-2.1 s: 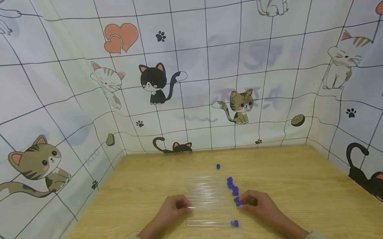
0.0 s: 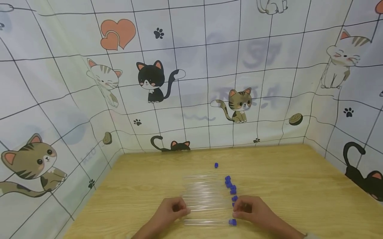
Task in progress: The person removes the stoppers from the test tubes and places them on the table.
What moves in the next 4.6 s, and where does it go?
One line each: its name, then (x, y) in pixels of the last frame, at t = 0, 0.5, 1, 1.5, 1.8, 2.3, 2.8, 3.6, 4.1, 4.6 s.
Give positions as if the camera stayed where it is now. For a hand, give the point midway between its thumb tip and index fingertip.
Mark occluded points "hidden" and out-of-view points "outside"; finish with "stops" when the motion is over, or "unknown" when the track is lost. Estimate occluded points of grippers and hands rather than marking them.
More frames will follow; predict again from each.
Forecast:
clear test tube: (208, 222) (208, 222) (208, 223) (208, 223) (208, 222) (209, 217) (209, 214) (210, 209) stops
blue stopper: (233, 222) (233, 222) (232, 223) (232, 223) (232, 221) (231, 216) (232, 212) (233, 207) stops
left hand: (190, 213) (191, 219) (191, 222) (191, 224) (191, 223) (192, 219) (193, 216) (194, 212) (195, 215) (194, 217)
right hand: (237, 212) (237, 219) (237, 222) (236, 224) (235, 222) (234, 216) (234, 214) (236, 209) stops

